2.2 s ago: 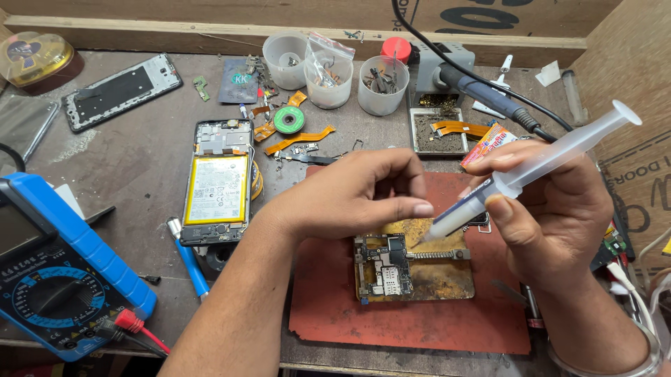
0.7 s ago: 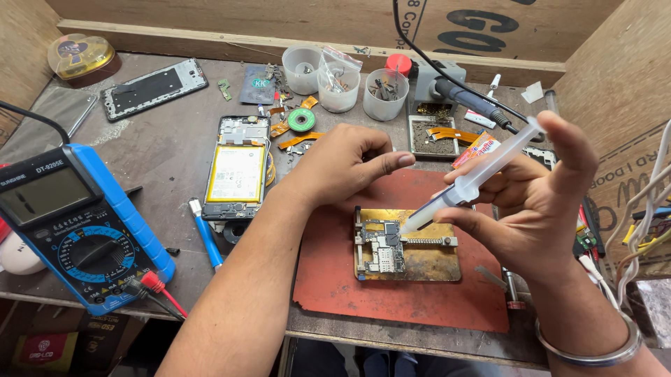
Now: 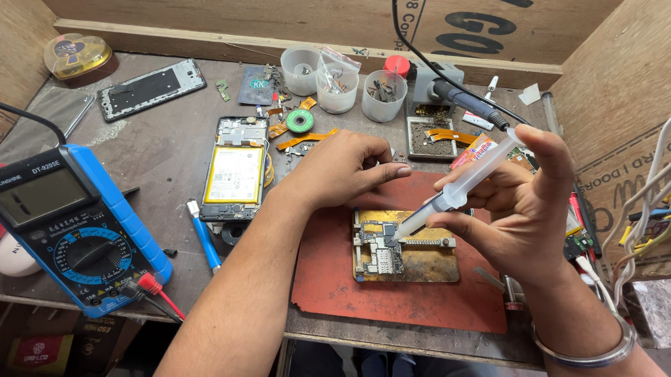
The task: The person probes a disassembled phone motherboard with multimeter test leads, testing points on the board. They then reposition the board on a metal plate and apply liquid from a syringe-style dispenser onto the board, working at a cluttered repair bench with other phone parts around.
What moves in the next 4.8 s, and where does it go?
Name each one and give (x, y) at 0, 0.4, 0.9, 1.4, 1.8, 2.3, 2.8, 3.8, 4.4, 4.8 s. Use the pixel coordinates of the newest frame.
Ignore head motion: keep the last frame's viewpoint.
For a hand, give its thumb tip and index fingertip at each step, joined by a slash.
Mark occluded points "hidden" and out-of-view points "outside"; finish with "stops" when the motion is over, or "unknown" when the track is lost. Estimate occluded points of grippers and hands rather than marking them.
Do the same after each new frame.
right hand: (437, 225)/(519, 136) (439, 222)/(513, 132) (442, 218)/(509, 133) (442, 216)/(508, 132) (442, 215)/(509, 134) (442, 214)/(509, 134) (441, 212)/(509, 133) (442, 209)/(510, 131) stops

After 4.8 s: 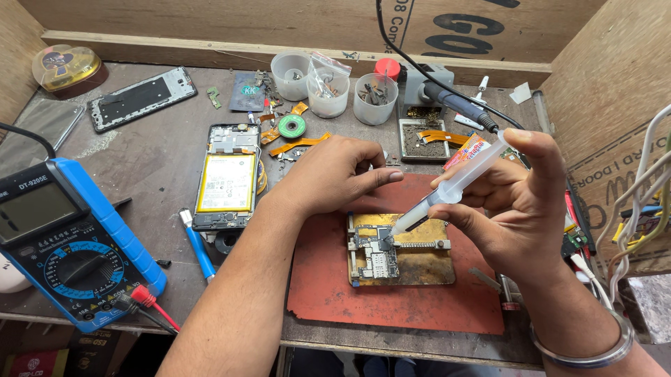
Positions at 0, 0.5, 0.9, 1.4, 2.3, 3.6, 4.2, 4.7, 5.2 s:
right hand: (441, 212)/(504, 136) (445, 211)/(510, 134) (445, 210)/(507, 133) (446, 210)/(508, 133) (447, 211)/(509, 134) (445, 218)/(506, 139) (445, 221)/(507, 143) (440, 222)/(501, 146) (439, 222)/(496, 147)

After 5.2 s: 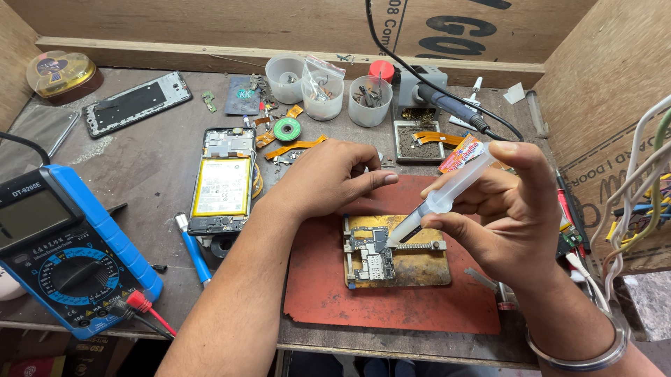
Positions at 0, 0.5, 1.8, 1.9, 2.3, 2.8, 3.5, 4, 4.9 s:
clear plastic flux syringe: (439, 200) (437, 200) (436, 197) (436, 196) (438, 195) (438, 193) (454, 182) (473, 173) (464, 260)
left hand: (394, 181)/(374, 178) (395, 182)/(374, 178) (393, 181)/(371, 178) (393, 180)/(371, 178) (395, 180)/(371, 178) (396, 180)/(372, 178) (394, 180)/(370, 179) (389, 178)/(368, 177) (413, 263)/(434, 264)
right hand: (434, 221)/(488, 145) (432, 221)/(488, 146) (431, 218)/(487, 144) (431, 217)/(487, 143) (432, 216)/(489, 144) (431, 214)/(490, 141) (443, 202)/(523, 134) (456, 193)/(576, 122) (448, 277)/(565, 255)

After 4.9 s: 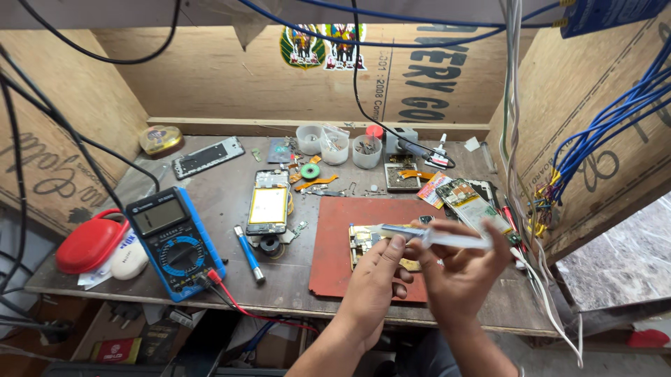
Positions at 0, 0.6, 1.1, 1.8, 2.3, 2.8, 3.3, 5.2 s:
clear plastic flux syringe: (428, 237) (333, 208) (350, 199) (350, 199) (336, 201) stops
left hand: (396, 242)/(412, 246) (340, 211)/(344, 206) (359, 207)/(355, 193) (365, 210)/(355, 189) (351, 211)/(346, 186) (177, 173)/(203, 181) outside outside
right hand: (419, 248)/(480, 223) (369, 311)/(388, 273) (401, 315)/(416, 284) (411, 294)/(417, 273) (415, 276)/(420, 255) (408, 261)/(412, 242) (403, 254)/(408, 234) unknown

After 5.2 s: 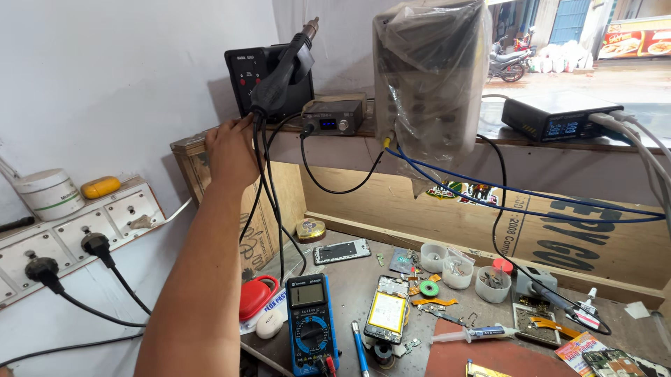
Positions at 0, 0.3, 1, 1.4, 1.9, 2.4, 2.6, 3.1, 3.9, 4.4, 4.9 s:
brass-coloured metal holder with clamped phone motherboard: (498, 373) (498, 373) (498, 373) (498, 373) outside outside outside outside outside outside outside
left hand: (251, 143)/(257, 115) (250, 146)/(256, 113) (274, 215)/(272, 211) (481, 362)/(480, 340) outside/(452, 371) outside/(444, 360) outside/(452, 362) outside/(452, 355) outside/(443, 347) outside/(441, 349) outside/(438, 347)

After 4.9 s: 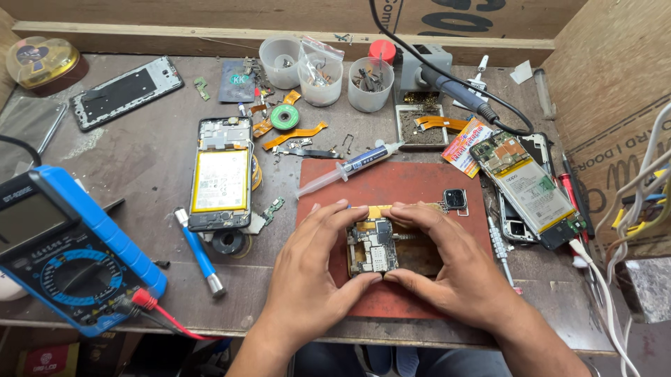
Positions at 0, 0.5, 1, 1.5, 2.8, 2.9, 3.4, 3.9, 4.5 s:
brass-coloured metal holder with clamped phone motherboard: (394, 241) (391, 232) (390, 236) (391, 240) (389, 246) (390, 249) (394, 274) (407, 294) (405, 295)
left hand: (373, 277)/(356, 208) (373, 272)/(358, 203) (373, 280)/(362, 202) (372, 281)/(366, 205) (371, 284)/(364, 210) (372, 286)/(364, 211) (372, 299)/(369, 227) (375, 310)/(369, 228) (379, 326)/(364, 222)
right hand: (393, 278)/(396, 212) (391, 273)/(394, 207) (389, 281)/(397, 205) (388, 282)/(395, 210) (389, 287)/(395, 212) (390, 287)/(396, 213) (392, 299)/(397, 219) (402, 294)/(409, 224) (430, 254)/(421, 216)

